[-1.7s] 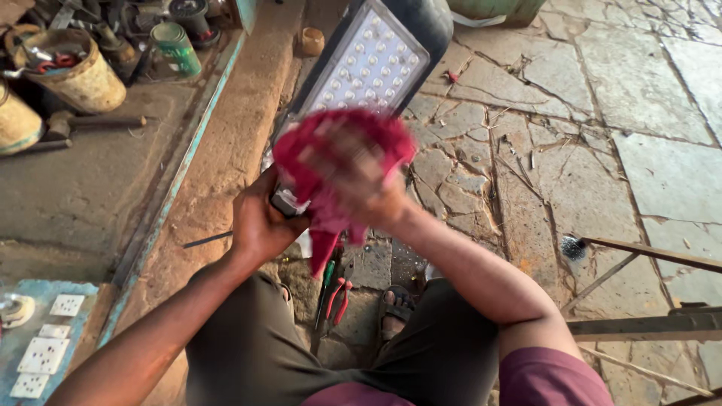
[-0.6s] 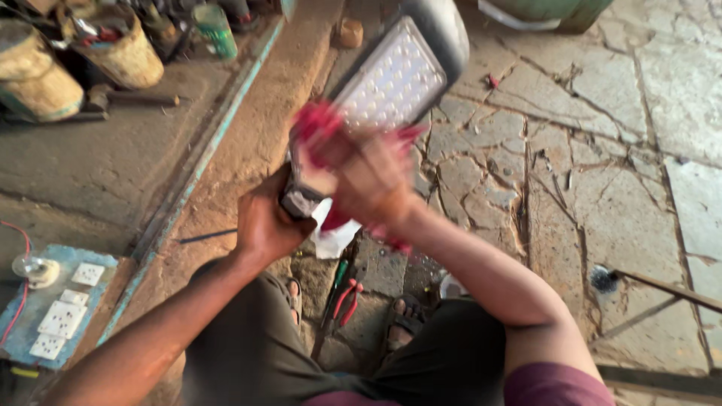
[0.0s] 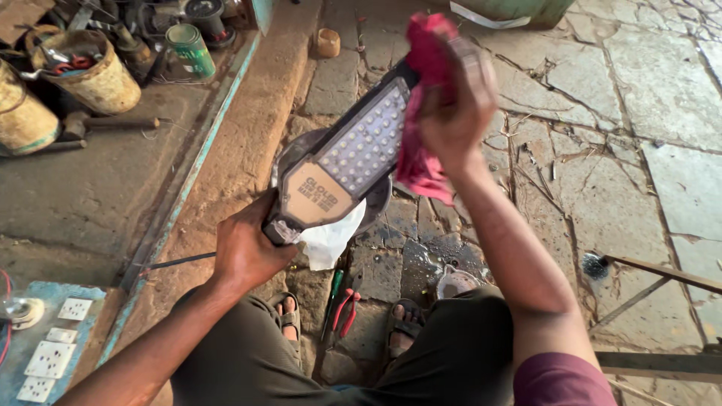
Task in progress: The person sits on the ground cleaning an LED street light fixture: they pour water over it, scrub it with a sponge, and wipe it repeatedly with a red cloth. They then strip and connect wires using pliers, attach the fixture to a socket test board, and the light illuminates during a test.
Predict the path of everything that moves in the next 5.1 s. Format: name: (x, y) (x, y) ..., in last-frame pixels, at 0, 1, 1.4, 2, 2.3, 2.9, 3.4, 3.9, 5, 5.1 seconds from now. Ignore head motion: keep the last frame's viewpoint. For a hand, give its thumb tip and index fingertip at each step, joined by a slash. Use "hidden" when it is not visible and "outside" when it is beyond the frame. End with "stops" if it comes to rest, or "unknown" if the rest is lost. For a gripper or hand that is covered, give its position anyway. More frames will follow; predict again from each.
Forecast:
grey LED street light fixture: (357, 152) (345, 156) (339, 116) (322, 105) (303, 106) (301, 140) (346, 141) (323, 117) (336, 166) (338, 170)
red cloth: (429, 107) (405, 136) (310, 213) (343, 157) (326, 168) (433, 215) (442, 231) (421, 249) stops
black power cable of the light: (183, 261) (183, 261) (192, 253) hidden hidden hidden hidden (307, 230) hidden hidden
left hand: (295, 239)/(281, 189) (294, 238)/(281, 193) (301, 211)/(284, 185) (317, 218)/(302, 197) (316, 214)/(305, 196) (281, 223)/(281, 215) (310, 217)/(317, 204) (316, 170)/(334, 163) (332, 211)/(329, 217) (333, 218)/(324, 221)
right hand: (434, 83)/(440, 46) (402, 133)/(399, 103) (311, 241)/(281, 213) (340, 175)/(319, 127) (317, 211)/(282, 193) (468, 203)/(450, 184) (477, 204)/(470, 181) (360, 239)/(346, 221) (362, 293)/(358, 275) (360, 293)/(356, 272)

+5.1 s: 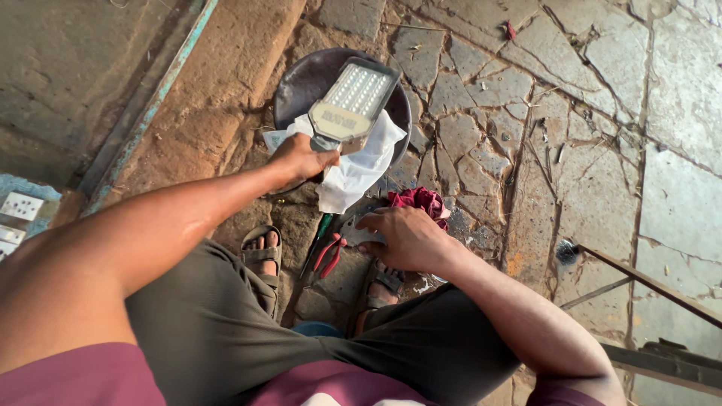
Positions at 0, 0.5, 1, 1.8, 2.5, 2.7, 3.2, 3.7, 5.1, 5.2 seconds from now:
grey LED street light fixture: (352, 104) (350, 125) stops
blue socket test board with bulb: (23, 217) (23, 217) (23, 217) outside (62, 196) (112, 176) (142, 175) (81, 153) (159, 166) (165, 164)
black power cable of the light: hidden hidden (281, 184) (281, 184) (264, 196) (259, 195) (258, 193) (258, 193) (253, 197) (253, 197)
left hand: (338, 160)/(325, 159) (304, 174)/(298, 152) (146, 281)/(176, 258) (19, 264)/(28, 269) (110, 238)/(98, 236) (150, 225)/(123, 229) (166, 225)/(159, 220) (7, 236)/(48, 231) (163, 162)/(111, 163) (170, 160)/(118, 159)
right hand: (362, 250)/(360, 227) (360, 249)/(357, 225) (342, 269)/(332, 250) (290, 226)/(286, 225) (260, 195)/(253, 190) (255, 191)/(249, 192) (196, 205)/(192, 207) (151, 171)/(148, 169) (244, 192)/(242, 194) (245, 193)/(241, 195)

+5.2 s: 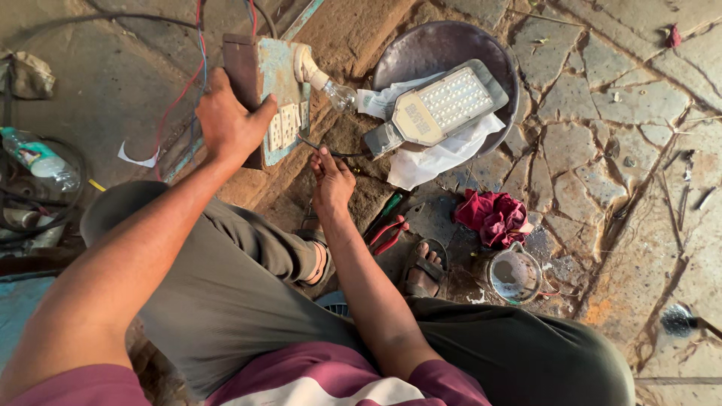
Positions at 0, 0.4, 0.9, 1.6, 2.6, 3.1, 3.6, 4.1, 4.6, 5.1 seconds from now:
blue socket test board with bulb: (266, 101) (275, 100) (283, 97) (293, 97) (295, 95) (294, 97) (295, 98) (292, 98) (253, 71) (143, 140)
left hand: (272, 98)/(232, 88) (281, 98)/(242, 85) (294, 104)/(256, 80) (299, 107)/(264, 80) (302, 106)/(267, 80) (301, 106)/(266, 82) (300, 108)/(265, 85) (299, 107)/(260, 86) (249, 71)/(203, 51) (101, 150)/(85, 135)
right hand: (326, 151)/(322, 152) (325, 151)/(322, 154) (323, 152)/(322, 148) (320, 151)/(321, 147) (321, 149)/(322, 145) (322, 148)/(321, 148) (323, 147)/(321, 148) (323, 149)/(321, 151) (330, 151)/(326, 152) (347, 160)/(338, 156)

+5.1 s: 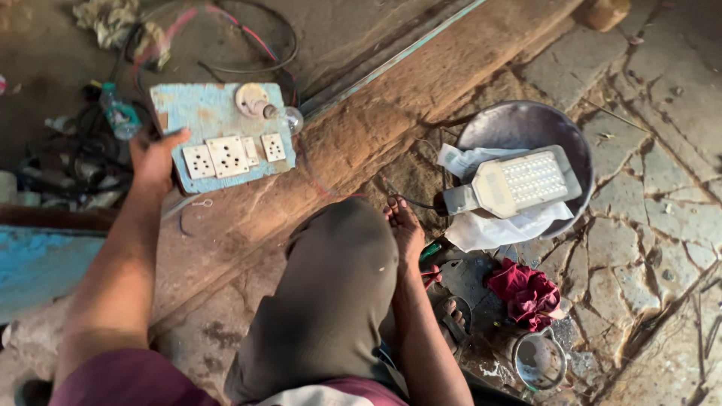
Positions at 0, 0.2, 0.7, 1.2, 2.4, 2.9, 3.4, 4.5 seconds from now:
blue socket test board with bulb: (223, 133) (215, 156) (221, 145) (227, 148) stops
red-handled pliers: (432, 275) (432, 275) (432, 275) (432, 275) (432, 275) (443, 286) (498, 321) (489, 292)
black power cable of the light: (408, 201) (407, 199) (408, 204) (443, 208) (462, 233) (468, 255) (474, 255) (456, 226)
left hand: (187, 134)/(176, 116) (182, 159)/(170, 145) (177, 141)/(163, 142) (430, 201)/(430, 174) (462, 240)/(470, 231) (468, 265)/(479, 260) (475, 260)/(487, 256) (452, 225)/(458, 235)
right hand: (406, 203)/(398, 197) (399, 206)/(397, 198) (402, 202)/(404, 194) (437, 211)/(444, 205) (438, 270)/(446, 277) (434, 279)/(425, 288) (464, 352)/(465, 326) (463, 315)/(477, 290)

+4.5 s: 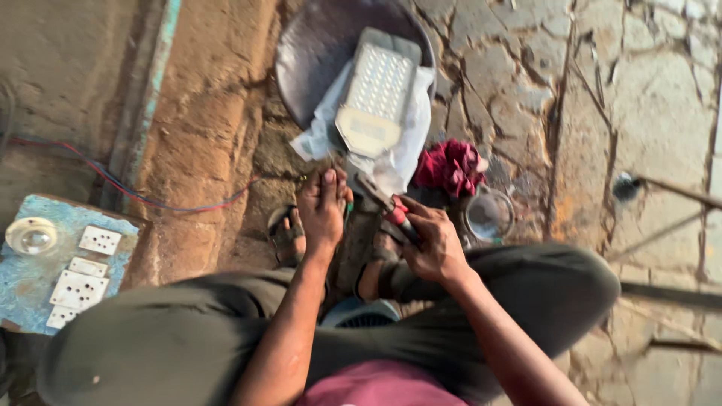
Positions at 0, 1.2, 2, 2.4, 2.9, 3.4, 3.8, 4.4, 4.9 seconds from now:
red-handled pliers: (394, 212) (371, 189) (372, 207) (376, 211) (383, 211) (361, 216) (355, 219) (360, 220) (354, 219)
black power cable of the light: (336, 169) (339, 180) (339, 180) (339, 185) (339, 183) (324, 177) (318, 175) (319, 178) (323, 180)
left hand: (331, 171)/(344, 176) (340, 180)/(344, 177) (342, 178)/(343, 190) (367, 195)/(351, 196) (360, 187)/(346, 189) (326, 174)/(328, 171) (315, 174)/(316, 168) stops
right hand: (393, 242)/(389, 213) (388, 231)/(378, 203) (391, 251)/(379, 245) (398, 260)/(386, 256) (399, 254)/(390, 248) (376, 254)/(366, 246) (378, 262)/(354, 249) (379, 262)/(359, 241) (376, 262)/(356, 229)

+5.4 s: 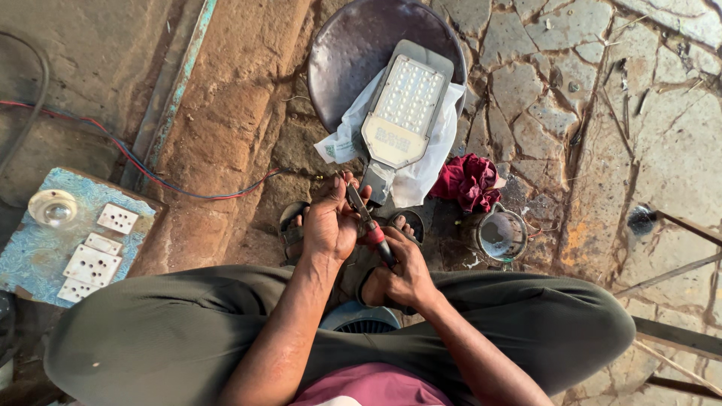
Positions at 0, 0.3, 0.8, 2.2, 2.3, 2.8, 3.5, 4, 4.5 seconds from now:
red-handled pliers: (372, 230) (375, 231) (372, 232) (379, 236) (380, 237) (385, 236) (400, 233) (405, 230) (407, 225)
black power cable of the light: (344, 185) (346, 184) (346, 185) (350, 193) (352, 191) (354, 188) (363, 193) (367, 190) (370, 187)
left hand: (334, 181)/(343, 178) (338, 182)/(347, 179) (337, 184)/(346, 181) (355, 197)/(353, 198) (356, 196)/(352, 198) (353, 191)/(351, 193) (390, 210)/(374, 204) (396, 201)/(361, 209) (384, 189)/(373, 193)
right hand: (383, 273)/(367, 241) (383, 269)/(372, 247) (380, 267)/(370, 246) (387, 272)/(383, 262) (387, 278)/(382, 266) (403, 285)/(394, 268) (413, 273)/(405, 266) (423, 277)/(411, 268) (416, 268)/(397, 253)

